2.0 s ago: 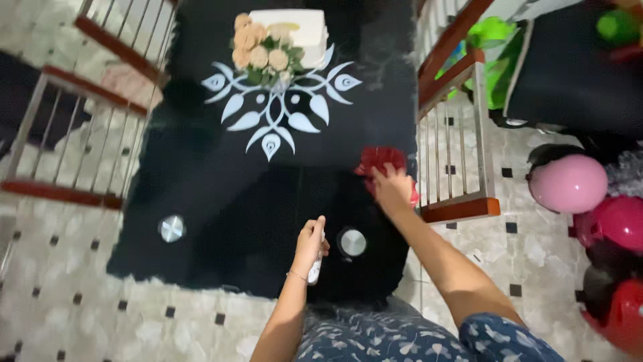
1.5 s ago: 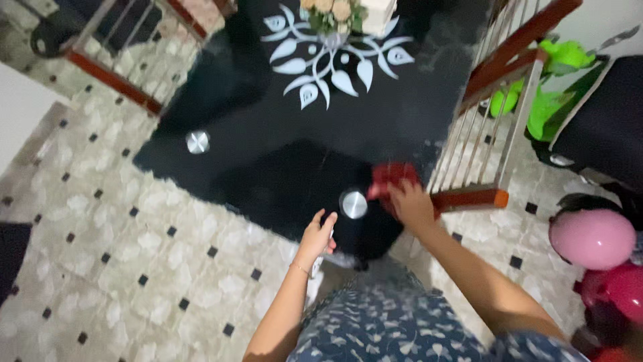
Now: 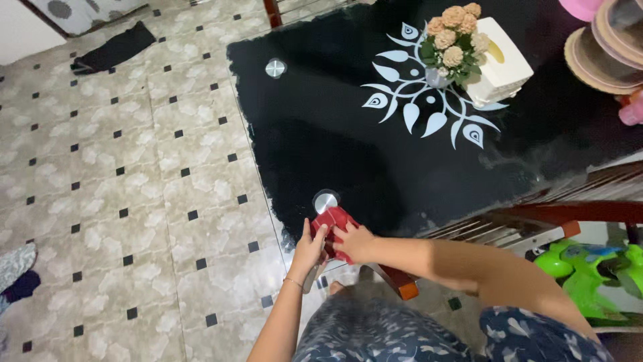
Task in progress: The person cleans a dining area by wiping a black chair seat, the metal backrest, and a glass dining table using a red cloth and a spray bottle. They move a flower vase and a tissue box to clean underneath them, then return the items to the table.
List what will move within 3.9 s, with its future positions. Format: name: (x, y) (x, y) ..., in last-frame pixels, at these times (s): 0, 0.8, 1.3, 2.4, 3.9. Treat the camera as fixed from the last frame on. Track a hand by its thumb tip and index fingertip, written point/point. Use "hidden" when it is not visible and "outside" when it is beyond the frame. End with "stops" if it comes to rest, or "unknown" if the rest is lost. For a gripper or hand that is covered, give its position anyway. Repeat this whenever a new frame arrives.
red cloth: (334, 229) (319, 233) (345, 226) (316, 244) (376, 171)
small whitish spray bottle: (311, 275) (308, 284) (314, 258) (298, 225) hidden
left hand: (325, 227)/(304, 220) (302, 237)/(286, 234) (308, 206)/(321, 227) (293, 173)/(303, 192) (275, 201)/(275, 227)
right hand: (343, 256)/(326, 242) (332, 254)/(328, 249) (361, 241)/(341, 231) (322, 253)/(308, 247) (380, 189)/(368, 177)

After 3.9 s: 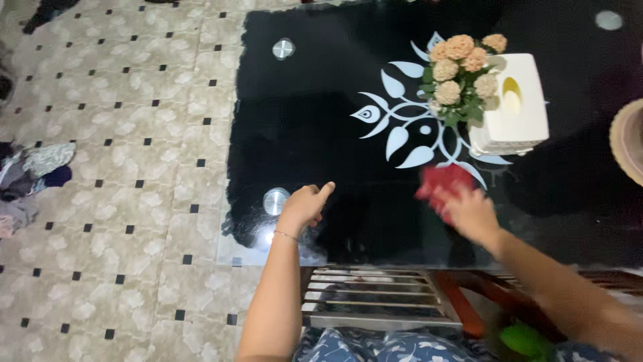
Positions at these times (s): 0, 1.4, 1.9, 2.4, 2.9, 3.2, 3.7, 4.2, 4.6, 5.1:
red cloth: (446, 188) (443, 178) (468, 226) (448, 175) (396, 188) (423, 192) (454, 232) (371, 207) (373, 216) (309, 231)
small whitish spray bottle: hidden (362, 231) (372, 224) (383, 217) (346, 220) (345, 225) (352, 231) (328, 233) (261, 235) hidden
left hand: (332, 182)/(322, 207) (405, 192)/(388, 214) (423, 184)/(412, 206) (408, 165)/(405, 188) (367, 168)/(367, 190) (376, 179)/(369, 196) (387, 191)/(376, 190) (370, 192)/(357, 213) (285, 182)/(281, 208) (306, 192)/(301, 209)
right hand: (443, 209)/(434, 191) (437, 197)/(435, 181) (461, 253)/(456, 227) (433, 179)/(444, 164) (394, 215)/(395, 204) (419, 214)/(411, 194) (432, 251)/(443, 228) (363, 226)/(360, 216) (373, 237)/(369, 220) (315, 246)/(302, 237)

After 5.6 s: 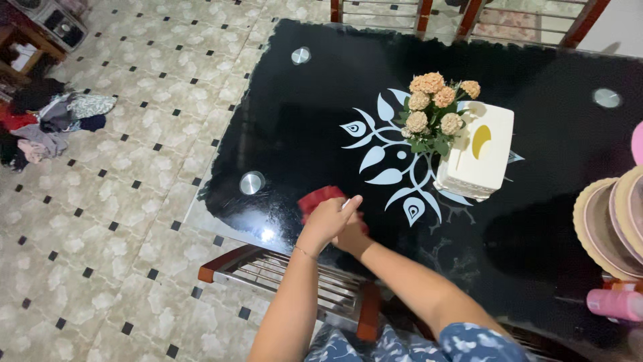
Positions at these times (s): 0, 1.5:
red cloth: (323, 204) (418, 234)
left hand: (360, 197)/(347, 213) (391, 248)/(383, 260)
right hand: (326, 225)/(326, 214) (423, 255)/(415, 230)

